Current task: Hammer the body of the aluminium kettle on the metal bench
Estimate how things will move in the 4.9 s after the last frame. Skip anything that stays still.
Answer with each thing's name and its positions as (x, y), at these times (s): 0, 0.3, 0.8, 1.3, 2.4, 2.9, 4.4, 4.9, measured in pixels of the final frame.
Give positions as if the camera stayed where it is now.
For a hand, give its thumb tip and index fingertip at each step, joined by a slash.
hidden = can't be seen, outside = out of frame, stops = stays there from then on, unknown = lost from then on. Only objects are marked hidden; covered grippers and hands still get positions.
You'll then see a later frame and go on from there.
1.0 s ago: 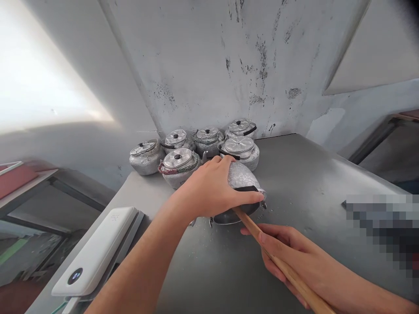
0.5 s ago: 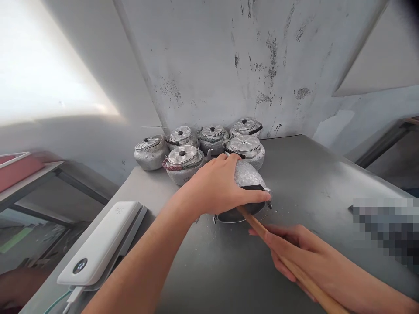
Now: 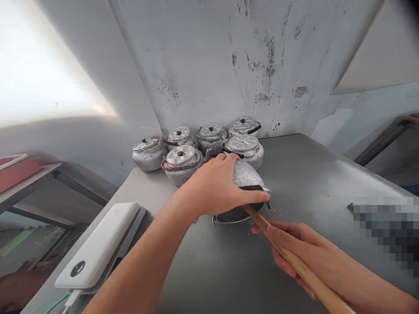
wooden-handled hammer: (282, 247) (279, 247) (271, 249) (276, 247) (276, 248) (269, 247) stops
right hand: (263, 223)/(267, 248) (261, 231)/(265, 251) (256, 233)/(252, 247) (259, 226)/(254, 243) (260, 227)/(255, 241) (258, 252)/(261, 269) (260, 243)/(255, 255) unknown

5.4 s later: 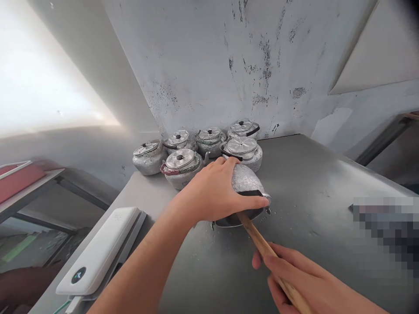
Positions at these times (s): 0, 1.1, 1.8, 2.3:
right hand: (258, 248)/(252, 265) (258, 244)/(256, 255) (257, 252)/(253, 253) (261, 249)/(257, 251)

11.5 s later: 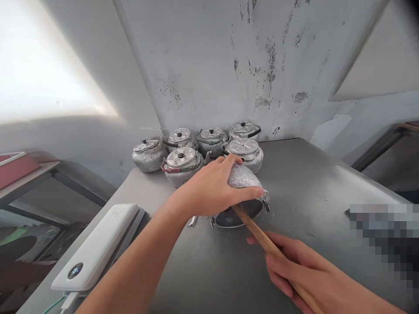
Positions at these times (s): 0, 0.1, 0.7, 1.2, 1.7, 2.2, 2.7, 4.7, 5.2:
wooden-handled hammer: (267, 245) (269, 244) (274, 247) (268, 248) (271, 246) (275, 249) (277, 250) hidden (302, 224)
right hand: (258, 254)/(252, 252) (257, 255)/(251, 249) (261, 251)/(254, 246) (265, 281)/(247, 251) (268, 272)/(252, 247) (270, 265)/(254, 245) (268, 270)/(258, 260) unknown

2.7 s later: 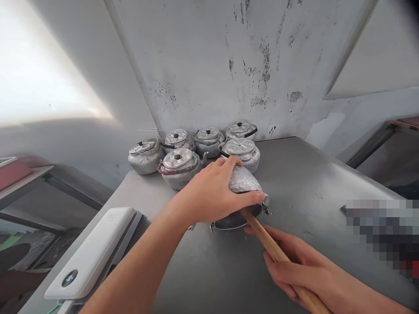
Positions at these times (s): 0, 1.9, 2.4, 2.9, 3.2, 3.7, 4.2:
lidless aluminium kettle: (234, 194) hidden hidden (219, 204) (221, 196) (221, 192) (221, 189)
wooden-handled hammer: (274, 249) hidden (297, 223) (292, 226) (292, 225) (293, 225) (286, 230)

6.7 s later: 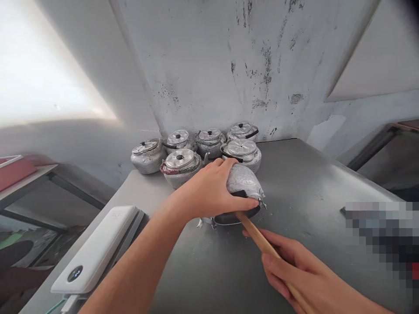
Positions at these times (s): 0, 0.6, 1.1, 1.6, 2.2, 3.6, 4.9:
wooden-handled hammer: (266, 249) (263, 251) (263, 248) (259, 252) (263, 249) (265, 253) (272, 256)
right hand: (252, 251)/(255, 264) (252, 257)/(258, 271) (252, 257)/(261, 274) (248, 261)/(253, 275) (249, 249)/(245, 257) (257, 267)/(242, 241) (261, 259)/(247, 246)

